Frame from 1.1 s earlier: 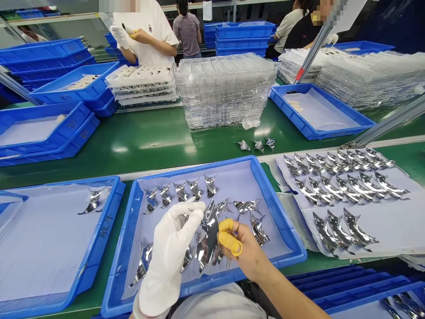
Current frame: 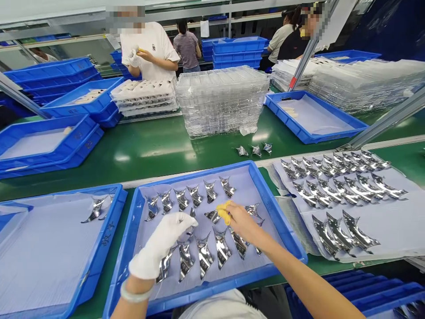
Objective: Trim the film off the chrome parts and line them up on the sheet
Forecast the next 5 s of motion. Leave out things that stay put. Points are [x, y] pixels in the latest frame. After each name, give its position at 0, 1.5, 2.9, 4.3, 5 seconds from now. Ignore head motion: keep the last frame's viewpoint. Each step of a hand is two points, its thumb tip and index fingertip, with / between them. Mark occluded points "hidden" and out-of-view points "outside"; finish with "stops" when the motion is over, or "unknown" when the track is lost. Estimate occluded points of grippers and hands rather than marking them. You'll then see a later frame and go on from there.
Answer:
curved chrome part: [191, 221] [219, 231] [205, 237] [215, 241] [214, 237]
thin blue-tipped trimming knife: hidden [240, 255] hidden [227, 257] [229, 259]
left hand: [195, 219]/[196, 226] [205, 238]/[208, 230] [199, 234]/[203, 227] [198, 234]/[197, 223] [189, 234]/[193, 223]
right hand: [222, 213]/[217, 216] [222, 238]/[214, 246] [222, 246]/[202, 252] [223, 246]/[206, 246] [223, 246]/[211, 251]

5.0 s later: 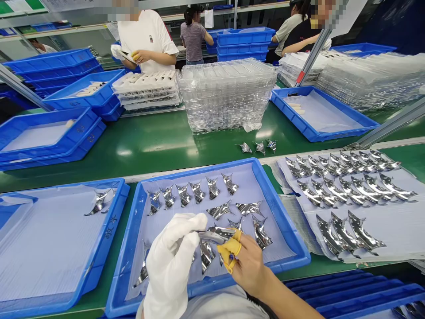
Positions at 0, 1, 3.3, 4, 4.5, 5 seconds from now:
curved chrome part: [217, 235] [213, 240] [219, 242] [216, 251] [236, 209] [241, 179]
curved chrome part: [219, 211] [219, 211] [219, 211] [219, 211] [219, 211] [228, 208]
thin blue-tipped trimming knife: [232, 257] [245, 255] [244, 241] [248, 249] [255, 207] [263, 194]
left hand: [192, 232]/[197, 221] [197, 218]/[194, 211] [204, 210]/[205, 207] [201, 213]/[199, 214] [192, 201]/[189, 195] [232, 218]/[231, 212]
right hand: [226, 244]/[214, 249] [221, 246]/[226, 260] [216, 245]/[227, 246] [221, 247]/[227, 253] [234, 202]/[237, 208] [239, 185]/[242, 180]

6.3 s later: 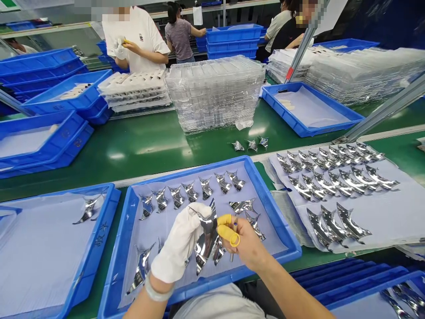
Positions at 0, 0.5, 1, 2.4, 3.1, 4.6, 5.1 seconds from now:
curved chrome part: [207, 234] [207, 217] [201, 229] [200, 243] [198, 252] [212, 232] [209, 234]
thin blue-tipped trimming knife: [234, 237] [237, 239] [227, 274] [228, 246] [223, 246] [229, 243] [222, 246]
left hand: [204, 215]/[205, 212] [207, 222]/[192, 197] [188, 223]/[190, 213] [193, 215]/[187, 210] [195, 218]/[190, 212] [189, 222]/[198, 228] [201, 232]/[201, 249]
right hand: [217, 229]/[224, 236] [218, 232]/[220, 242] [226, 246]/[209, 247] [210, 239]/[217, 245] [208, 236]/[214, 241] [217, 224]/[222, 234] [211, 224]/[215, 235]

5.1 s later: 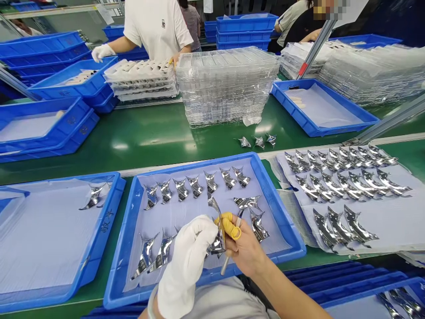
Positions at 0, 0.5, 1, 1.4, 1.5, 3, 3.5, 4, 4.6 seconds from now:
curved chrome part: [218, 229] [217, 217] [215, 222] [211, 231] [211, 233] [210, 239] [211, 246] [215, 239] [216, 228]
thin blue-tipped trimming knife: [232, 241] [248, 225] [237, 267] [243, 247] [246, 246] [246, 235] [245, 232] [245, 232] [247, 242]
left hand: [210, 225]/[209, 243] [202, 214]/[202, 207] [198, 213]/[193, 202] [198, 223]/[195, 217] [198, 217]/[193, 211] [202, 203]/[200, 202] unknown
right hand: [222, 218]/[223, 230] [222, 220]/[227, 231] [232, 245]/[213, 244] [217, 237]/[232, 257] [218, 239]/[231, 257] [219, 238]/[225, 249] [212, 229]/[223, 240] [217, 230]/[226, 241] [221, 235]/[230, 252]

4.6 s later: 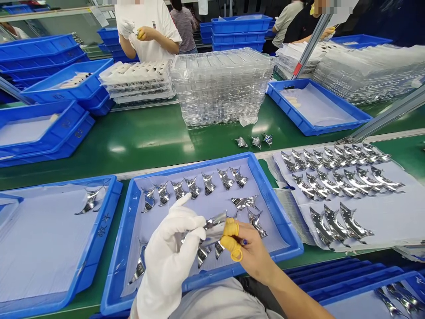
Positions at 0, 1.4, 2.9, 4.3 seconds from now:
curved chrome part: [212, 229] [169, 218] [153, 217] [153, 217]
curved chrome part: [244, 203] [244, 203] [223, 209] [205, 223]
thin blue-tipped trimming knife: [243, 242] hidden [259, 216] [239, 269]
left hand: [197, 226]/[197, 225] [152, 199]/[153, 202] unknown
right hand: [217, 236]/[227, 253] [216, 221]/[211, 227] [236, 210]/[233, 207] [229, 240]/[214, 241]

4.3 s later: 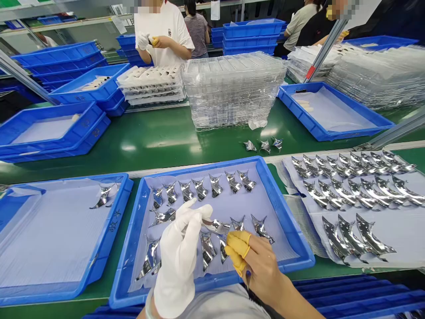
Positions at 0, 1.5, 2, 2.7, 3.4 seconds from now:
curved chrome part: [216, 227] [228, 228] [217, 241] [216, 240] [217, 235]
thin blue-tipped trimming knife: [248, 276] [246, 246] [256, 256] [254, 248] [254, 246]
left hand: [195, 215]/[205, 211] [213, 243]/[228, 230] [204, 212]/[201, 208] [204, 213]/[201, 207] [215, 217]/[204, 198]
right hand: [238, 246]/[222, 245] [228, 233]/[220, 244] [223, 249]/[233, 264] [225, 241]/[229, 254] [222, 241]/[230, 252]

